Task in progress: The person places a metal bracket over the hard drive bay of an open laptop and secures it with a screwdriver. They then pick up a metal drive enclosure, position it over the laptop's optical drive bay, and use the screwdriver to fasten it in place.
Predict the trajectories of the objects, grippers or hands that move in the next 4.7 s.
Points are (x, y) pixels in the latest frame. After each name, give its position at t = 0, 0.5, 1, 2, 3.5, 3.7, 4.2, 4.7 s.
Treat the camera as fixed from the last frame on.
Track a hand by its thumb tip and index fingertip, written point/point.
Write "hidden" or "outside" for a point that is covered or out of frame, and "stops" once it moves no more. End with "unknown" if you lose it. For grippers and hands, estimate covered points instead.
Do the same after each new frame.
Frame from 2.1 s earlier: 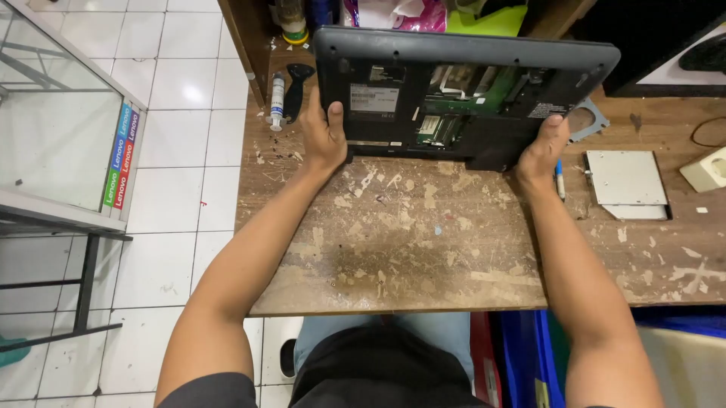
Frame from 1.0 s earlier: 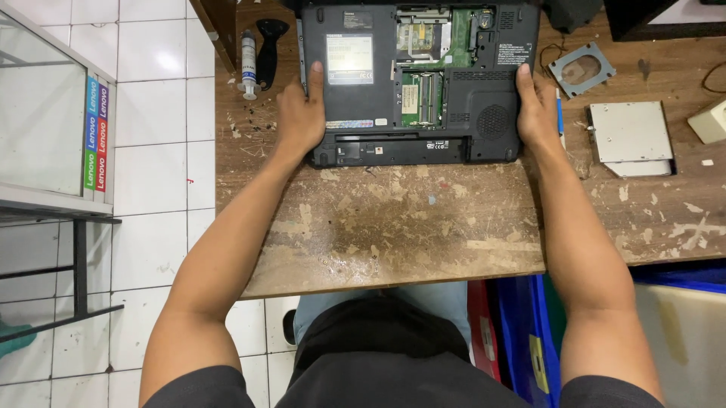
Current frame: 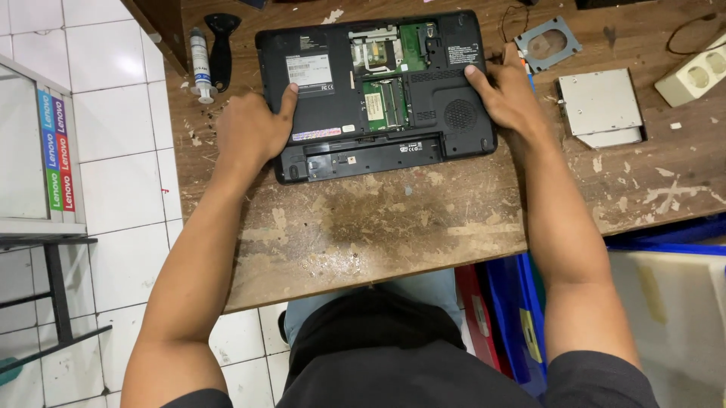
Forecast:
black laptop with open bottom panels: (378, 96) (375, 102) (376, 106) (378, 112) stops
metal hard drive bracket with oval cutout: (548, 44) (548, 44) (548, 44) (546, 45) (568, 27) (564, 23) (550, 31) (554, 39)
left hand: (296, 82)/(268, 134) (298, 86)/(265, 135) (299, 88)/(264, 137) (292, 77)/(269, 101) (302, 86)/(286, 107) (313, 92)/(298, 109) (474, 103)/(458, 100) (526, 50)/(528, 25)
right hand: (466, 67)/(465, 80) (461, 76)/(471, 89) (456, 80)/(475, 92) (553, 85)/(543, 55) (538, 55)/(605, 0) (529, 44)/outside (517, 68)/(577, 7) (522, 69)/(578, 10)

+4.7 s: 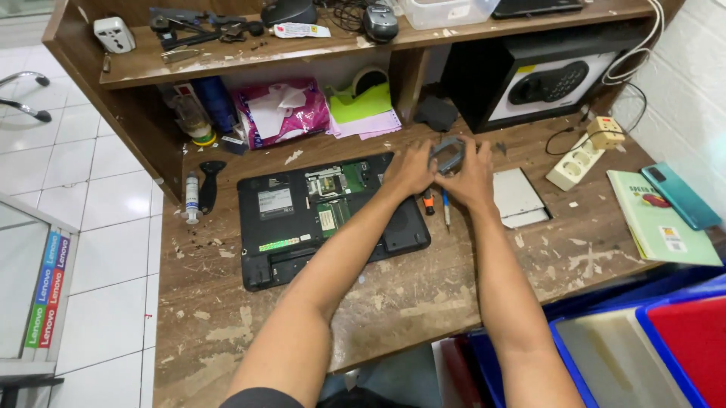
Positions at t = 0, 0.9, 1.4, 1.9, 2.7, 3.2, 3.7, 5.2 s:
metal hard drive bracket with oval cutout: (447, 155) (456, 148) (457, 145) (472, 138) (424, 147) (328, 149) (326, 159) (325, 171)
orange and black screwdriver: (428, 197) (440, 179) (438, 180) (437, 183) stops
left hand: (435, 164)/(433, 148) (442, 168)/(435, 143) (441, 172)/(436, 141) (442, 174)/(432, 151) (364, 157)/(369, 153) (304, 164)/(310, 159) (302, 163)/(306, 154) (304, 164)/(310, 153)
right hand: (433, 176)/(458, 137) (443, 162)/(477, 136) (442, 163)/(478, 138) (459, 148)/(490, 140) (418, 168)/(450, 140) (319, 176)/(346, 131) (348, 173)/(354, 143) (333, 193)/(345, 148)

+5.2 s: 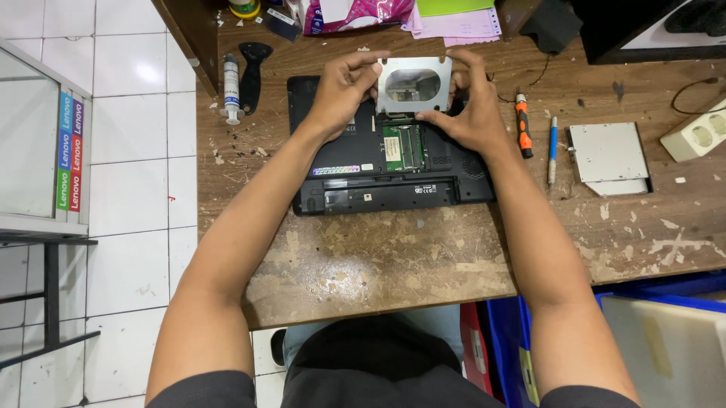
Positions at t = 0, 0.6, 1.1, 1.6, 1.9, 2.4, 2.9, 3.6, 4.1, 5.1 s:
left hand: (381, 67)/(391, 52) (383, 85)/(384, 54) (383, 73)/(388, 66) (381, 73)/(387, 64) (383, 73)/(390, 66) (376, 79)/(378, 55) (368, 85)/(380, 82) (396, 113)/(398, 70) (399, 121)/(396, 84) (402, 121)/(397, 90)
right hand: (413, 116)/(446, 56) (416, 107)/(455, 45) (416, 108)/(454, 44) (416, 106)/(455, 45) (416, 107)/(455, 44) (417, 117)/(444, 58) (418, 121)/(436, 65) (429, 120)/(431, 70) (436, 119)/(432, 68) (446, 107)/(443, 61)

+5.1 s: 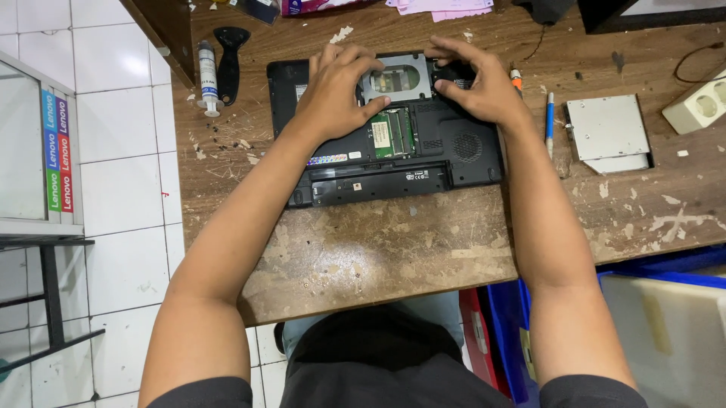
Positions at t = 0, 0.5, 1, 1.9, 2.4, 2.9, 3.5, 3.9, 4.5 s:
left hand: (390, 104)/(383, 71) (390, 104)/(383, 71) (389, 103)/(381, 67) (381, 105)/(378, 68) (377, 100)/(376, 69) (377, 97)/(377, 68) (349, 85)/(368, 53) (352, 84)/(370, 61) (359, 84)/(370, 68)
right hand: (436, 86)/(431, 37) (431, 91)/(427, 41) (429, 95)/(423, 46) (428, 93)/(424, 46) (428, 94)/(423, 47) (431, 84)/(420, 58) (429, 78)/(420, 63) stops

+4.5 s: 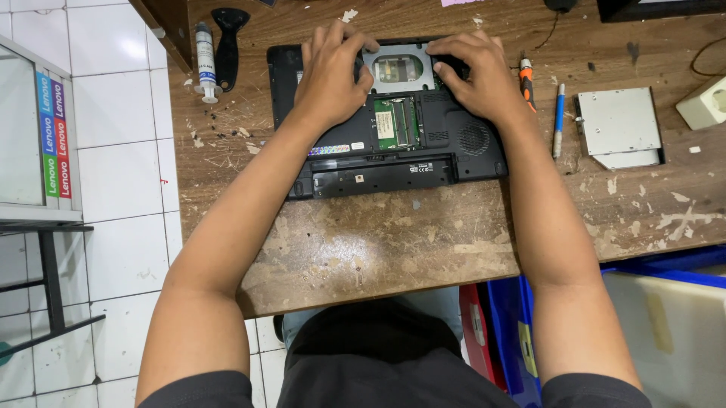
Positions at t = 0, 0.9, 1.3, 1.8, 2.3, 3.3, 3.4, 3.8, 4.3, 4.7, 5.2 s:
orange and black screwdriver: (528, 87) (531, 96) (557, 42) (535, 57) (508, 67) (470, 80) (468, 79) (479, 71) (606, 53) (559, 70) (521, 81)
left hand: (362, 70)/(374, 54) (370, 71)/(373, 54) (371, 72)/(373, 54) (371, 71)/(374, 55) (399, 65)/(390, 17) (402, 74)/(403, 62) (400, 71)/(402, 61) (405, 73)/(405, 32) (382, 61)/(382, 45) (380, 67)/(381, 52) (375, 67)/(381, 60)
right hand: (435, 65)/(426, 53) (521, 68)/(533, 78) (565, 21)/(571, 2) (528, 11)/(528, 9) (466, 48)/(471, 46) (430, 62)/(432, 52) (430, 61)/(431, 53) (441, 57)/(443, 57) (674, 1)/(656, 9) (552, 19)/(560, 0) (521, 22)/(503, 21)

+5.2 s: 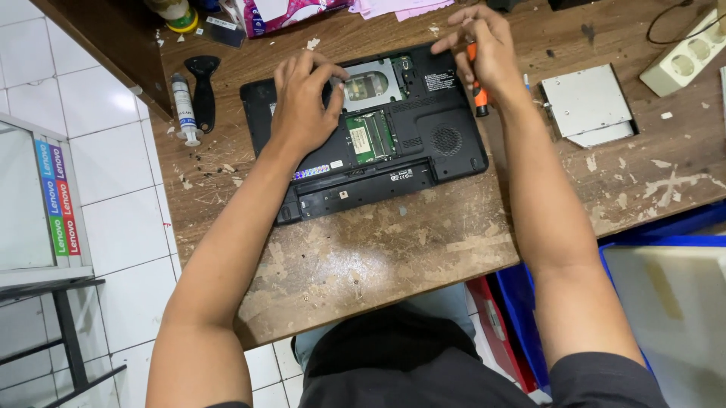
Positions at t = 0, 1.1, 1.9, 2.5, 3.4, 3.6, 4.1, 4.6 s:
orange and black screwdriver: (476, 78) (439, 91) (382, 100) (356, 88) stops
left hand: (341, 87)/(345, 80) (350, 91)/(353, 88) (385, 117)/(383, 84) (361, 95)/(368, 84) (365, 93)/(367, 90) (366, 91)/(366, 92) (368, 92)/(362, 98) (367, 92)/(360, 100)
right hand: (470, 24)/(453, 26) (416, 57)/(396, 45) (390, 64)/(394, 64) (380, 72)/(379, 78) (375, 79)/(388, 85) (376, 79)/(390, 86) (380, 77)/(385, 83) (379, 79)/(386, 81)

